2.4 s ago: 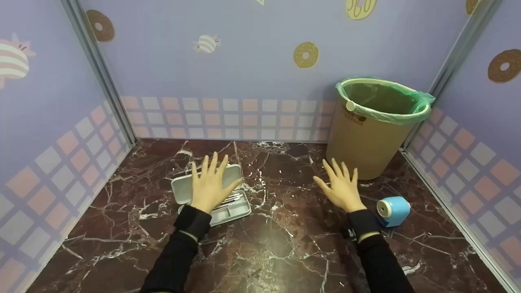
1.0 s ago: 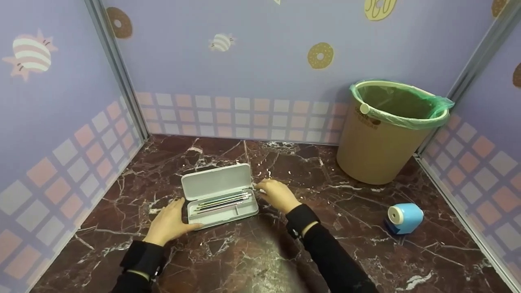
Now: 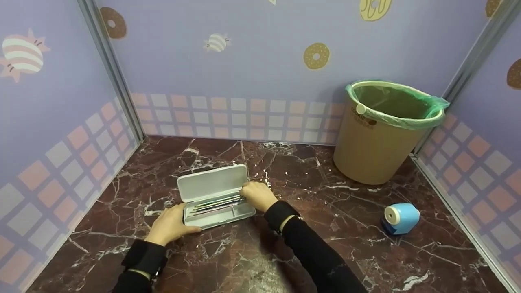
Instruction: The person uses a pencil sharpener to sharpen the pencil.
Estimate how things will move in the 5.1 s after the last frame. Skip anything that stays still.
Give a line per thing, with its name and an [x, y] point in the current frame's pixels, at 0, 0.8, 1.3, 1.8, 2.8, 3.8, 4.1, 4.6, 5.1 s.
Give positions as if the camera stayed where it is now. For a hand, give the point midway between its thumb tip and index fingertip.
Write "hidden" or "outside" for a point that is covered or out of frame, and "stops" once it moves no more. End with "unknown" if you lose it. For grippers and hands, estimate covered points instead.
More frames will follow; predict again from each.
yellow pencil: [220, 202] [219, 202] [220, 203] [221, 201] [227, 195] [280, 184] [292, 185] [299, 187] [300, 184]
left hand: [193, 214] [192, 214] [192, 214] [192, 214] [192, 213] [192, 213] [192, 213] [192, 215] [213, 204]
right hand: [244, 195] [242, 194] [243, 195] [245, 196] [252, 191] [288, 198] [298, 202] [303, 207] [302, 206]

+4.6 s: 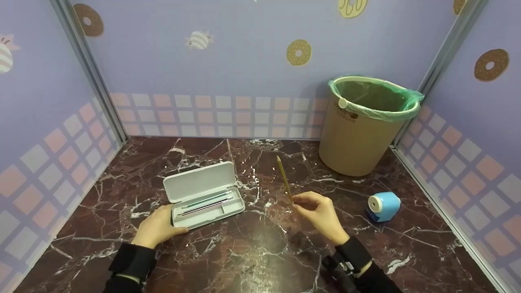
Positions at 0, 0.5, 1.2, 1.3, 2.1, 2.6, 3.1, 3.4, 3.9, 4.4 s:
yellow pencil: [286, 181] [287, 178] [287, 179] [287, 179] [283, 182] [285, 182] [281, 195] [275, 198] stops
left hand: [181, 215] [201, 202] [274, 188] [277, 188] [284, 190] [283, 191] [273, 199] [266, 199] [259, 199] [266, 197]
right hand: [290, 200] [289, 199] [288, 201] [288, 201] [286, 203] [287, 203] [298, 192] [299, 190] [296, 196] [296, 195]

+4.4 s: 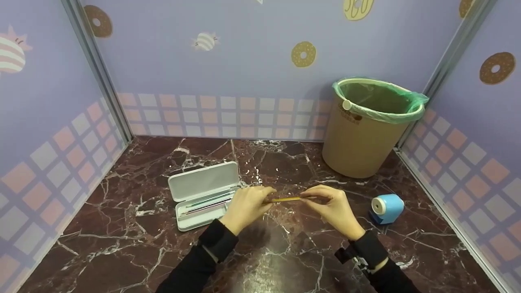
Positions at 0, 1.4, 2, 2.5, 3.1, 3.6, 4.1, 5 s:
yellow pencil: [275, 200] [263, 206] [251, 208] [248, 207] [245, 207] [245, 208] [247, 211] [244, 219]
blue hand-crank pencil sharpener: [388, 208] [388, 208] [387, 208] [386, 208] [386, 208] [358, 203] [318, 212] [292, 224]
left hand: [270, 197] [242, 206] [229, 209] [227, 208] [225, 208] [225, 209] [227, 211] [228, 218]
right hand: [299, 196] [345, 194] [386, 200] [388, 201] [389, 204] [361, 200] [323, 207] [297, 218]

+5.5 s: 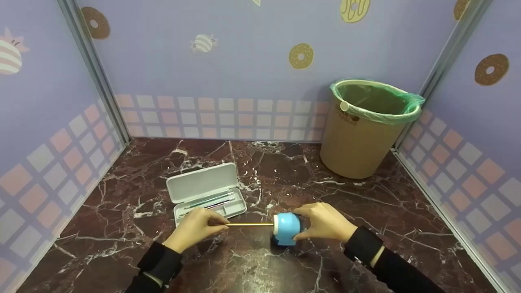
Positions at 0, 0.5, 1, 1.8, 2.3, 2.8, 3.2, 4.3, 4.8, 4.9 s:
left hand: [226, 223] [225, 224] [226, 224] [228, 225] [230, 224] [233, 224] [234, 224] stops

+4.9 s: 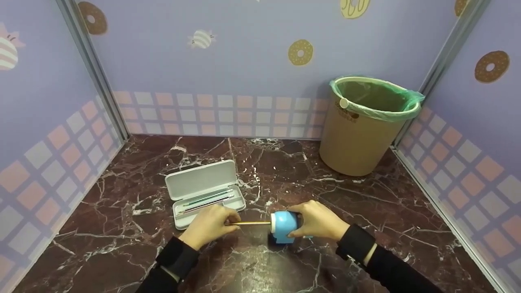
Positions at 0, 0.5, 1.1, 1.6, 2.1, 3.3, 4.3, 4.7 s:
yellow pencil: [244, 223] [252, 224] [217, 224] stops
blue hand-crank pencil sharpener: [283, 226] [275, 227] stops
left hand: [237, 222] [260, 222] [269, 227] stops
right hand: [283, 222] [274, 222] [269, 221] [269, 221] [269, 221] [288, 236] [289, 215] [287, 205]

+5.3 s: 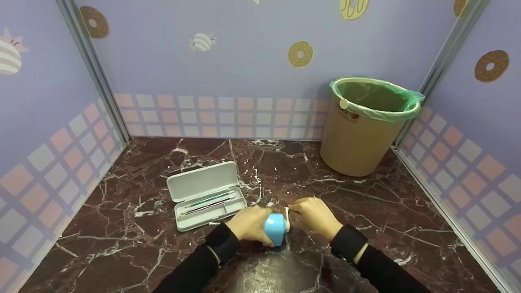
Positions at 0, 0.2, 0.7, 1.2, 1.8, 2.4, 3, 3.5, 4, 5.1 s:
right hand: [288, 209] [288, 218] [290, 229] [289, 236] [290, 245] [288, 247] [290, 233] [292, 226] [292, 224] [291, 209]

